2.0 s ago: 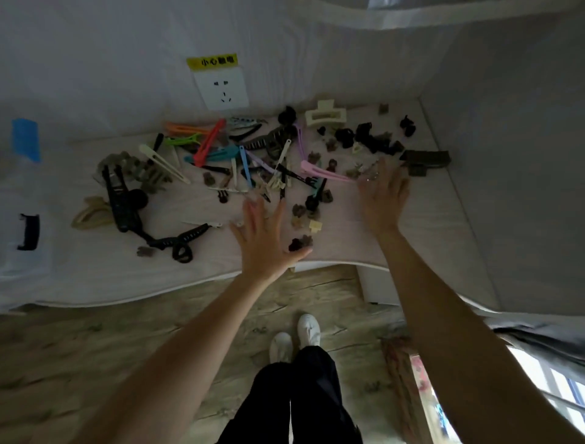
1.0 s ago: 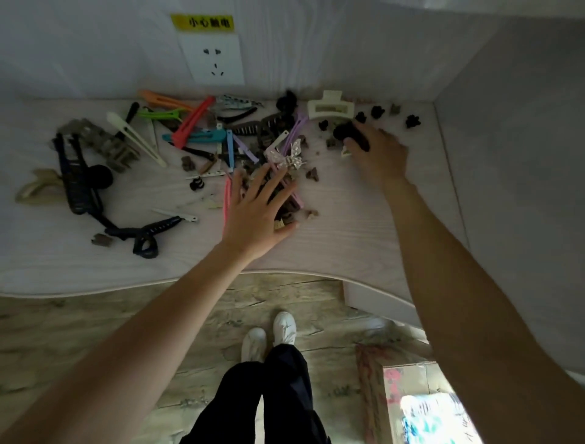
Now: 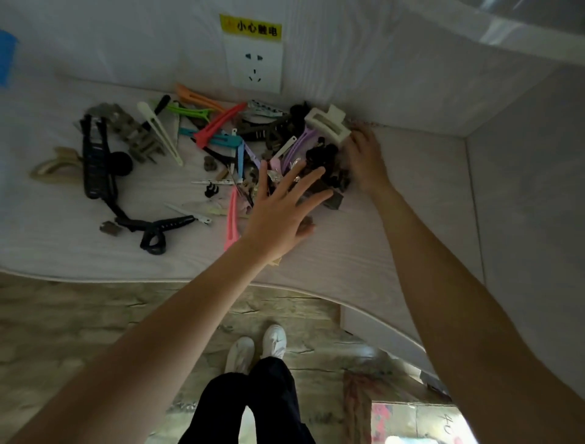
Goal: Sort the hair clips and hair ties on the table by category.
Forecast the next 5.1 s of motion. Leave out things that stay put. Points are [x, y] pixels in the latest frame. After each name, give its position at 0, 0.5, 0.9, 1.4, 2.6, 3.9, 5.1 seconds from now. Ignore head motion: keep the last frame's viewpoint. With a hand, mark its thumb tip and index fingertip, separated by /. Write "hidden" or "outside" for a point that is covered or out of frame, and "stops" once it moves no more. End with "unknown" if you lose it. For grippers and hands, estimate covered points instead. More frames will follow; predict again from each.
large black claw clip: [101, 163] [101, 163] [102, 147] [178, 162] [232, 178] outside outside
olive wavy claw clip: [133, 134] [133, 134] [121, 130] [144, 104] [218, 127] outside outside
black looped claw clip: [154, 231] [154, 231] [156, 209] [197, 176] hidden [141, 146] [231, 187]
tan claw clip: [58, 166] [58, 166] [94, 157] [140, 146] [155, 157] stops
silver wire claw clip: hidden [79, 115] [61, 107] [77, 106] [178, 133] [184, 137] [184, 137]
left hand: [311, 224]/[325, 188] [107, 220]/[84, 197] [106, 148]/[89, 131] [125, 128]/[135, 116] [221, 189]/[215, 154] outside [215, 190]/[228, 165]
right hand: [344, 136]/[340, 136] [250, 173]/[256, 143] [161, 227]/[152, 206] [205, 144]/[218, 140] [211, 144]/[236, 137] outside [316, 134]/[335, 115]

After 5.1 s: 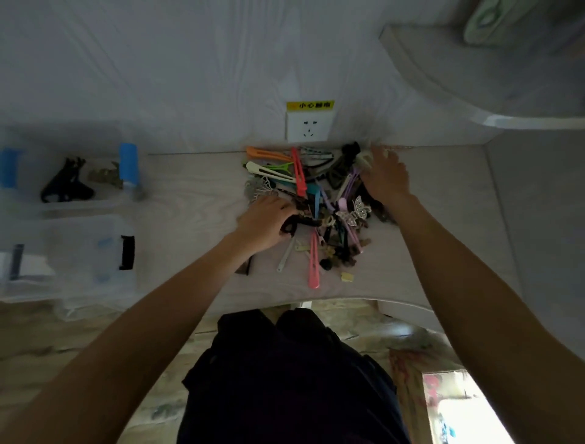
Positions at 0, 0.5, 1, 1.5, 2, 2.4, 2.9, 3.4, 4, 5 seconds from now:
black looped claw clip: [297, 222] [256, 159] [229, 183] [73, 160] [70, 172] [87, 159] [87, 159] [87, 159] hidden hidden
cream rectangular claw clip: [367, 161] [322, 158] [261, 175] [144, 134] [99, 165] [105, 165] stops
tan claw clip: [250, 216] [250, 216] [250, 216] [250, 216] [250, 216] [252, 214] [268, 213] [269, 207] [64, 163] [74, 186]
dark brown rectangular claw clip: [387, 212] [387, 212] [387, 212] [387, 212] [387, 212] [387, 212] [387, 212] [377, 208] [176, 181] [102, 177]
left hand: [292, 230]/[297, 208] [263, 184]/[250, 161] [235, 192]/[207, 178] [46, 154]/[34, 163] [14, 167]/[16, 151] [249, 224]/[250, 198] [268, 226]/[265, 200] [282, 220]/[271, 192] [68, 164]/[60, 165] [266, 195]/[271, 173]
right hand: [361, 169]/[373, 149] [312, 168]/[331, 145] [244, 188]/[258, 164] [100, 150]/[120, 118] [73, 170]/[66, 131] [280, 228]/[283, 219] [322, 230]/[330, 216] [370, 219]/[390, 187] [145, 182]/[175, 157] [314, 193]/[324, 169]

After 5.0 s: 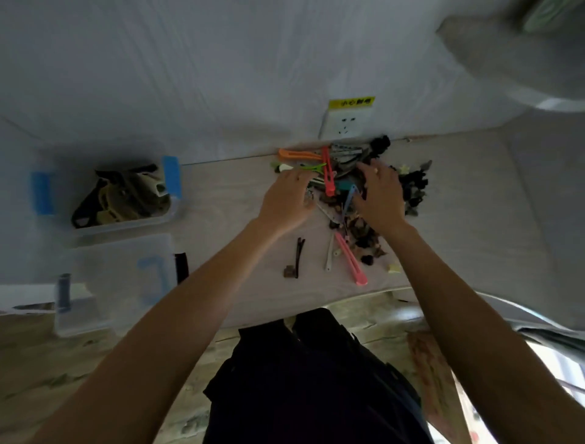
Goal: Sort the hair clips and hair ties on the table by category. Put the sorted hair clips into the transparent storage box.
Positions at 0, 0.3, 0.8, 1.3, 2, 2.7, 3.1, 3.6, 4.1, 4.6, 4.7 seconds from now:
silver butterfly clip: hidden hidden [396, 209] [386, 212] [401, 181] [136, 198] [154, 202] [154, 202] hidden hidden hidden
dark long-toothed claw clip: [352, 165] [361, 166] [339, 173] [335, 179] [310, 181] [88, 184] [93, 192] hidden hidden hidden hidden
bunch of small black claw clips: [413, 186] [413, 186] [413, 186] [413, 186] [413, 186] [413, 186] [413, 186] [413, 186] [418, 186] [424, 197] [427, 202]
left hand: [314, 195]/[315, 172] [351, 177]/[352, 154] [336, 171]/[335, 164] [342, 188]/[344, 169] [338, 197]/[326, 163] [99, 193]/[54, 167] [68, 188]/[65, 170] [344, 201]/[344, 179] [405, 217]/[402, 166] [416, 201]/[420, 170] [427, 198]/[431, 184]
right hand: [357, 189]/[364, 165] [369, 206]/[365, 181] [394, 209]/[399, 198] [386, 213]/[385, 198] [407, 174]/[404, 179] [116, 192]/[129, 189] [141, 189]/[142, 181] [387, 219]/[407, 195] [406, 209]/[431, 163] [414, 219]/[443, 182] [413, 217]/[437, 184]

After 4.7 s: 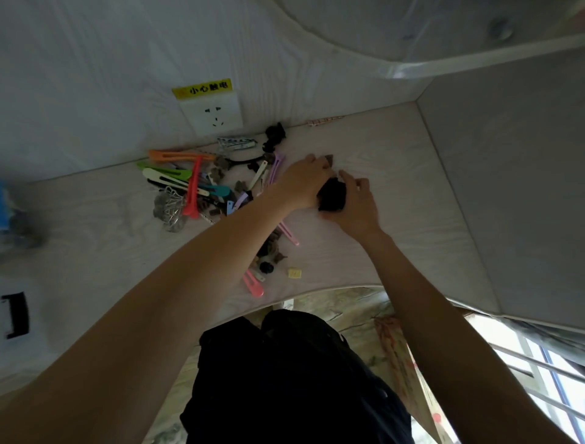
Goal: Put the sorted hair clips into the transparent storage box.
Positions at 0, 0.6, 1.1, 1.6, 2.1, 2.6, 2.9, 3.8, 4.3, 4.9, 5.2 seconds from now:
bunch of small black claw clips: [332, 194] [343, 205] [317, 191] [75, 182] outside outside outside hidden hidden hidden hidden
bunch of small brown and black clips: [269, 251] [269, 251] [269, 251] hidden hidden hidden [257, 240] [254, 243] [263, 246] [244, 229] [145, 223]
left hand: [328, 190]/[333, 173] [315, 206]/[320, 190] [306, 196]/[309, 187] [60, 198]/[52, 176] outside outside [181, 230]/[180, 203] [235, 255]/[239, 223] [253, 253]/[247, 226] [246, 241]/[237, 219] [142, 239]/[130, 211]
right hand: [317, 212]/[341, 172] [344, 215]/[346, 189] [304, 207]/[313, 179] [66, 208]/[63, 172] outside [92, 218]/[80, 208] [231, 244]/[256, 212] [253, 270]/[270, 221] [264, 255]/[275, 234] [237, 240]/[246, 222] [140, 235]/[144, 213]

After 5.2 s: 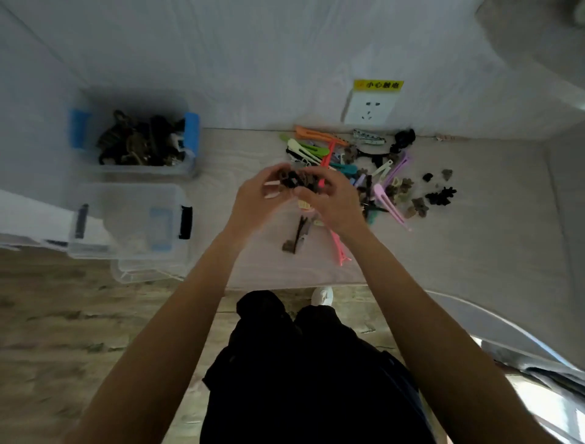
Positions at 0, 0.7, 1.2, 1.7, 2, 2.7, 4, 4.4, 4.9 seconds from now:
bunch of small brown and black clips: [298, 180] [155, 138] [152, 143] hidden hidden hidden hidden hidden hidden
long red hair clip: [327, 157] [327, 157] [321, 164] [343, 157] [320, 133] [308, 154] [298, 211] [294, 207] [287, 205]
long light pink hair clip: [390, 205] [390, 205] [381, 197] [390, 180] [401, 174] [371, 159] [378, 223] [348, 210] [343, 220]
long coral pink hair clip: [339, 247] [339, 247] [339, 247] [339, 247] [339, 247] [339, 247] [323, 218] [304, 202] [307, 199]
lime green hair clip: [309, 147] [309, 147] [309, 147] [309, 147] [309, 147] [308, 160] [294, 220] [295, 219] [293, 211]
long cream hair clip: [304, 152] [304, 152] [304, 152] [304, 152] [304, 152] [314, 165] [302, 218] [301, 222] [301, 211]
long teal hair clip: [345, 169] [345, 169] [345, 169] [345, 169] [345, 169] [335, 165] [352, 205] [323, 210] [321, 218]
thin black hair clip: [299, 233] [299, 233] [299, 233] [299, 233] [299, 233] [299, 233] [299, 233] [292, 220] [283, 202]
left hand: [296, 191]/[290, 167] [150, 145]/[144, 121] [317, 176]/[310, 158] [336, 165]/[341, 147] [305, 137]/[312, 122] [311, 175]/[303, 155] [301, 225]/[293, 211] [309, 236]/[284, 220] [302, 224]/[292, 219]
right hand: [296, 188]/[300, 172] [181, 138]/[174, 117] [384, 205]/[382, 197] [395, 186]/[395, 175] [395, 195]/[387, 183] [352, 169]/[350, 153] [362, 218]/[361, 215] [334, 229]/[328, 207] [349, 224]/[339, 217]

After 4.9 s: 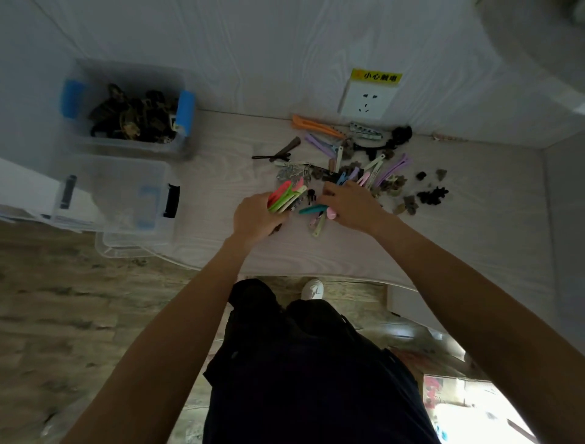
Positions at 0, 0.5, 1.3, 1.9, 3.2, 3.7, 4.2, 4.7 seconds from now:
long red hair clip: [279, 193] [253, 154] [143, 206] [112, 196] stops
long light pink hair clip: [334, 212] [333, 182] [98, 159] [129, 205] stops
long coral pink hair clip: [297, 187] [270, 141] [139, 211] hidden hidden hidden hidden hidden
lime green hair clip: [283, 199] [254, 163] [131, 223] [131, 223] hidden hidden hidden hidden
long teal hair clip: [313, 210] [317, 165] [84, 141] [113, 189] [121, 182] stops
light blue hair clip: [337, 186] [337, 186] [337, 186] [337, 186] [347, 170] [340, 167] [323, 156] [323, 172]
thin black hair clip: [274, 191] [266, 168] [148, 187] stops
bunch of slim brown and black clips: [282, 153] [282, 153] [282, 153] [282, 153] [277, 152] [262, 156] [281, 161] [284, 158]
left hand: [292, 212]/[282, 207] [263, 176]/[260, 172] [124, 206]/[125, 192] [64, 197]/[54, 179] [277, 162]/[274, 151] [270, 172]/[264, 158] [283, 176]/[303, 139] [272, 156]/[275, 152]
right hand: [339, 217]/[330, 209] [329, 176]/[327, 168] [91, 164]/[98, 170] [111, 206]/[105, 176] [343, 170]/[351, 161] [330, 185]/[336, 175] [319, 166]/[330, 148] [317, 175]/[335, 165]

